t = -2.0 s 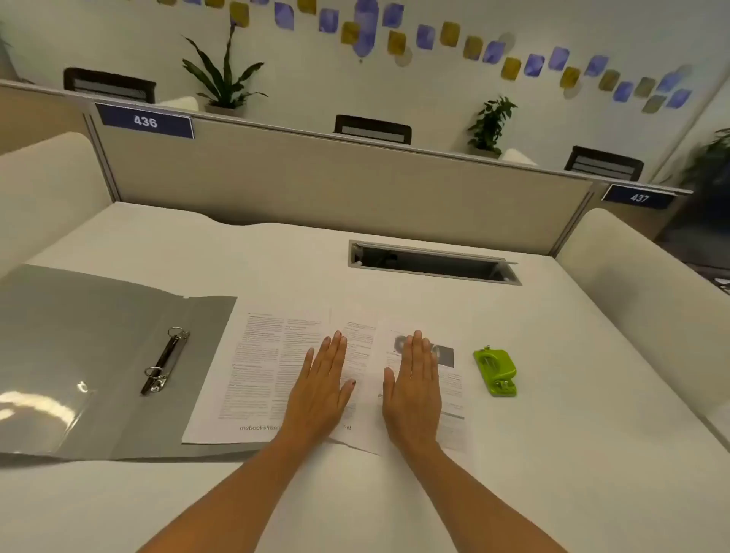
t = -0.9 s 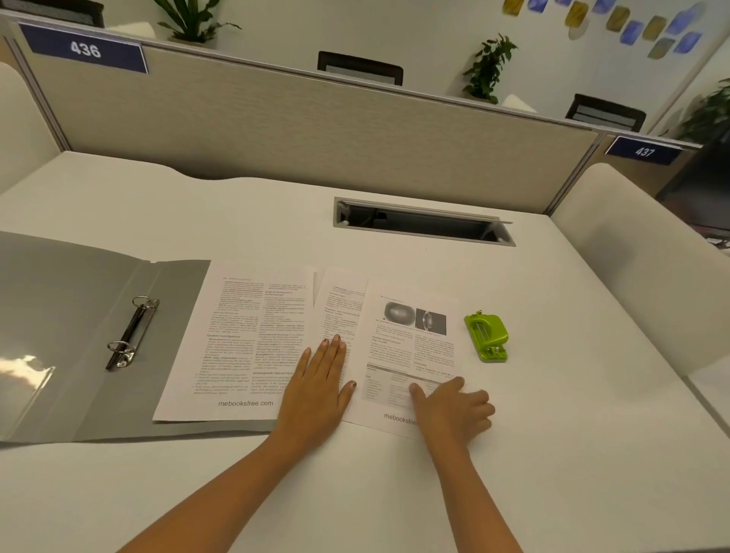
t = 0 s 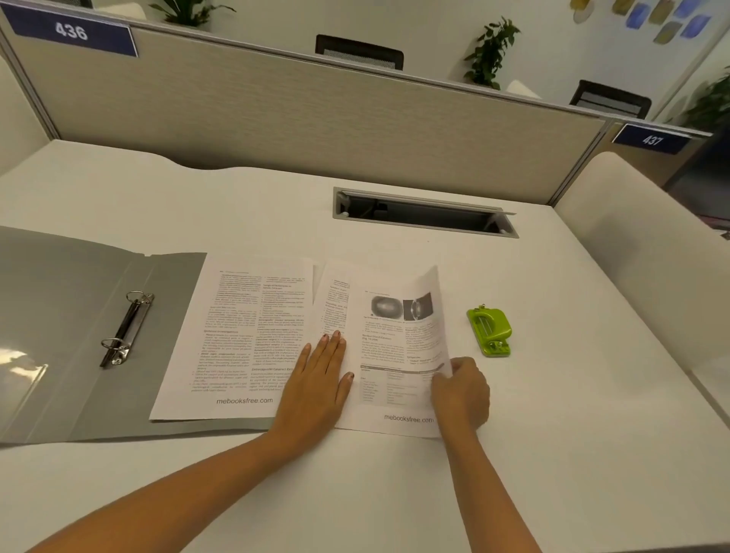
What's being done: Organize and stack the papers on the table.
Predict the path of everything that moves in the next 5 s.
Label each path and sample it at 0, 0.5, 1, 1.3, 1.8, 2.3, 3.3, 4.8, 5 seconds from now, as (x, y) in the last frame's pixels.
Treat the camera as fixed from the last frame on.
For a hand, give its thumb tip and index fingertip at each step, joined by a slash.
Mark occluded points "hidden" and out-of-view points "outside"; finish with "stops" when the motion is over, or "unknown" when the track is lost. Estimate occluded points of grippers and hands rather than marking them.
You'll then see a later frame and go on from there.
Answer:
printed sheet with pictures: (396, 348) (410, 302) (348, 294) (309, 293) (285, 303) (281, 305) hidden hidden hidden
printed text sheet: (335, 314) (335, 314) (335, 314) (335, 314) (335, 314) (400, 289) (318, 289) (209, 308) (202, 313)
printed text sheet: (243, 334) (243, 334) (243, 334) (243, 334) (243, 334) (243, 334) hidden (274, 370) (272, 377)
left hand: (347, 372)/(339, 334) (314, 312)/(322, 299) (306, 301)/(304, 280) (269, 301)/(267, 280) (245, 312)/(245, 294) (240, 316)/(240, 297) (287, 298)/(275, 285) (157, 318)/(160, 307) (149, 323)/(152, 313)
right hand: (443, 371)/(452, 366) (447, 336)/(461, 331) (395, 319)/(404, 317) (404, 345)/(425, 338) (383, 358)/(426, 354) (434, 323)/(445, 302) (378, 304)/(384, 295) (307, 361)/(309, 355) (312, 355)/(313, 339)

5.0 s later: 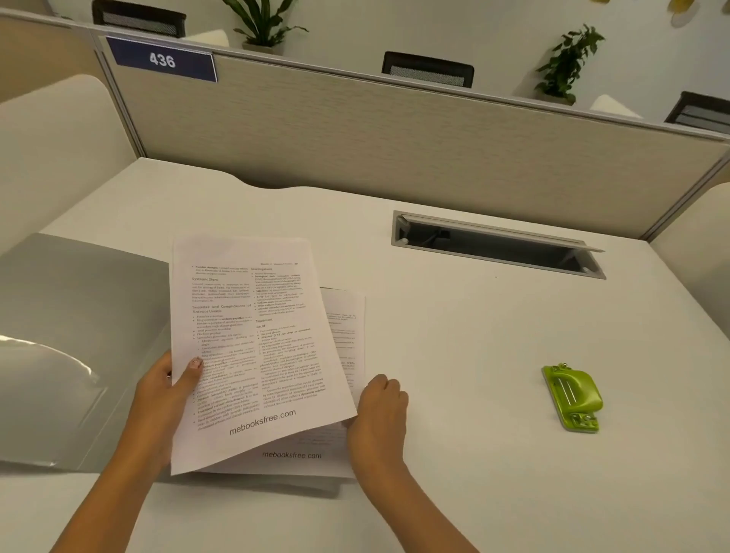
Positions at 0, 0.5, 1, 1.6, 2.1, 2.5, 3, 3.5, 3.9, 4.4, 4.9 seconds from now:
printed text sheet: (253, 348) (257, 353) (255, 356) (279, 343) hidden hidden hidden hidden hidden hidden hidden
printed text sheet: (319, 436) (352, 375) (355, 365) (390, 286) (339, 335) (375, 314) (452, 322) (485, 330) (483, 333) (424, 282) (444, 292)
left hand: (201, 357)/(205, 344) (206, 364)/(204, 351) (204, 367)/(206, 356) (236, 355)/(234, 337) (277, 352)/(281, 339) (298, 333)/(311, 316) (391, 301)/(382, 278) (405, 309)/(409, 289) (408, 325)/(409, 302) (371, 306)/(378, 296) (321, 290)/(314, 275)
right hand: (362, 405)/(364, 386) (380, 398)/(391, 372) (395, 380)/(403, 377) (465, 293)/(464, 283) (407, 350)/(409, 344) (413, 352)/(434, 324) (476, 340)/(515, 329) (527, 350)/(538, 343) (512, 369)/(518, 347) (501, 379)/(511, 370) (526, 346)/(535, 341)

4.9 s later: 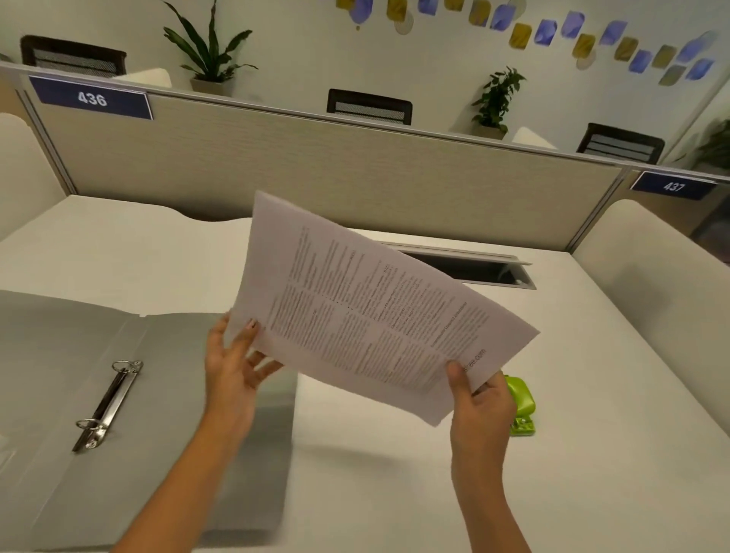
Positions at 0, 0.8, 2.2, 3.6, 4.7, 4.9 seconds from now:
printed text sheet: (371, 314) (390, 359) (370, 325) (403, 337) (360, 313) (346, 312)
left hand: (255, 321)/(250, 306) (289, 349)/(294, 332) (323, 282)/(324, 267) (329, 343)/(335, 340) (306, 334)/(311, 339) (299, 337)/(306, 337)
right hand: (453, 359)/(459, 353) (466, 387)/(472, 371) (409, 336)/(427, 302) (447, 365)/(451, 362) (431, 381)/(433, 376) (431, 393)/(434, 380)

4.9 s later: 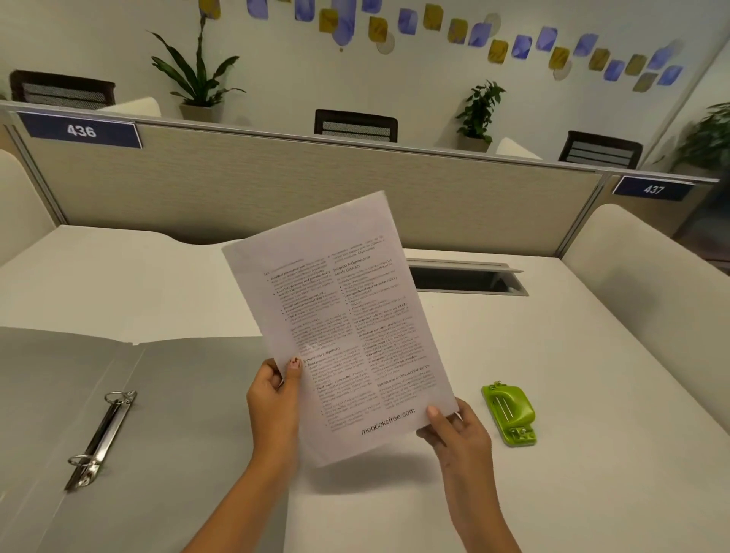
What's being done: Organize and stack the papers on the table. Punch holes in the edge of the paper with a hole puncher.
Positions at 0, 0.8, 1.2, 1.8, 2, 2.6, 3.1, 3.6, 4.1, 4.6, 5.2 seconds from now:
printed text sheet: (340, 331) (386, 354) (397, 403) (411, 390) (426, 402) (449, 416) (459, 426) stops
left hand: (294, 358)/(301, 358) (360, 324)/(324, 267) (398, 331)/(388, 308) (385, 369)/(382, 352) (396, 388)/(392, 374) (417, 403)/(406, 386) (428, 414)/(417, 397) stops
right hand: (429, 408)/(431, 394) (468, 359)/(461, 356) (470, 324)/(459, 322) (521, 362)/(513, 345) (533, 390)/(528, 375) (521, 395)/(519, 386) (522, 396)/(518, 389) (517, 396)/(520, 398) (515, 403)/(520, 403) stops

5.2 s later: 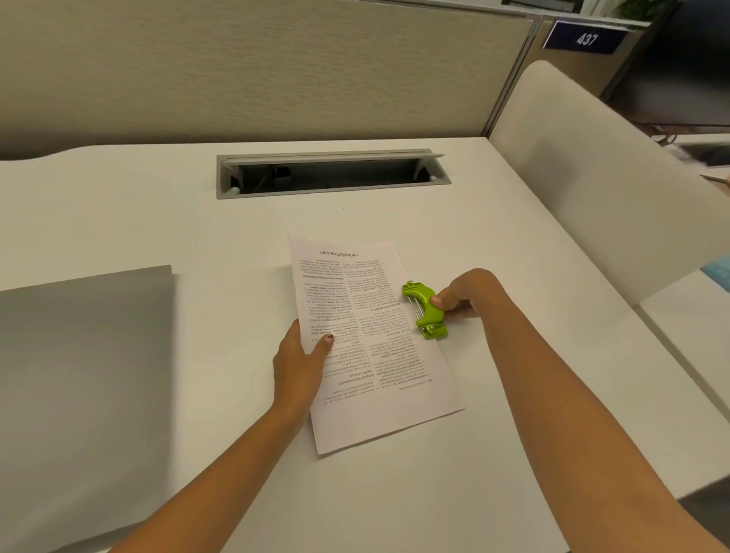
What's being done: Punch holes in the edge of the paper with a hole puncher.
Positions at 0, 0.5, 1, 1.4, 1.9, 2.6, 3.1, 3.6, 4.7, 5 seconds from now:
printed text sheet: (363, 337) (362, 336) (363, 336) (358, 336) (314, 334) (239, 301) (229, 329) (223, 313) (292, 365) (292, 365)
left hand: (330, 330)/(318, 313) (329, 330)/(319, 313) (328, 330)/(319, 313) (322, 331)/(315, 316) (276, 329)/(265, 313) (146, 320)/(45, 306) (201, 224)/(202, 225) (177, 279)/(190, 274) (170, 360)/(169, 334) (70, 384)/(74, 363)
right hand: (434, 303)/(438, 297) (433, 305)/(439, 299) (434, 306)/(438, 300) (432, 301)/(433, 296) (430, 291)/(440, 284) (330, 278)/(332, 268) (235, 206)/(225, 201) (303, 266)/(335, 230) (363, 342)/(371, 324) (302, 331)/(293, 307)

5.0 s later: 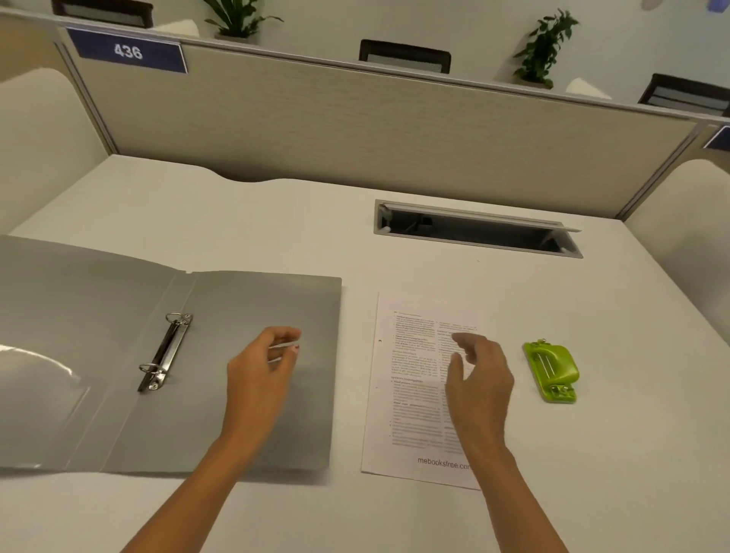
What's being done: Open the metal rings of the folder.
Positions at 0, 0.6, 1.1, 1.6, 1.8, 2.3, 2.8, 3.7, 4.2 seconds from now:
gray ring binder: (156, 353) (156, 353) (174, 356) (175, 356) (179, 354) (182, 356) (181, 355) stops
left hand: (292, 346)/(299, 332) (132, 367)/(136, 346) (156, 373)/(165, 365) (159, 372)/(167, 367) (156, 371)/(165, 368) (153, 375)/(169, 368) (154, 373)/(167, 370) (281, 367)/(294, 361) (384, 408)/(380, 374)
right hand: (459, 356)/(455, 333) (221, 363)/(216, 340) (254, 383)/(261, 342) (185, 365)/(184, 362) (178, 363)/(180, 367) (190, 367)/(187, 370) (205, 366)/(197, 369) (398, 350)/(393, 333) (460, 403)/(511, 410)

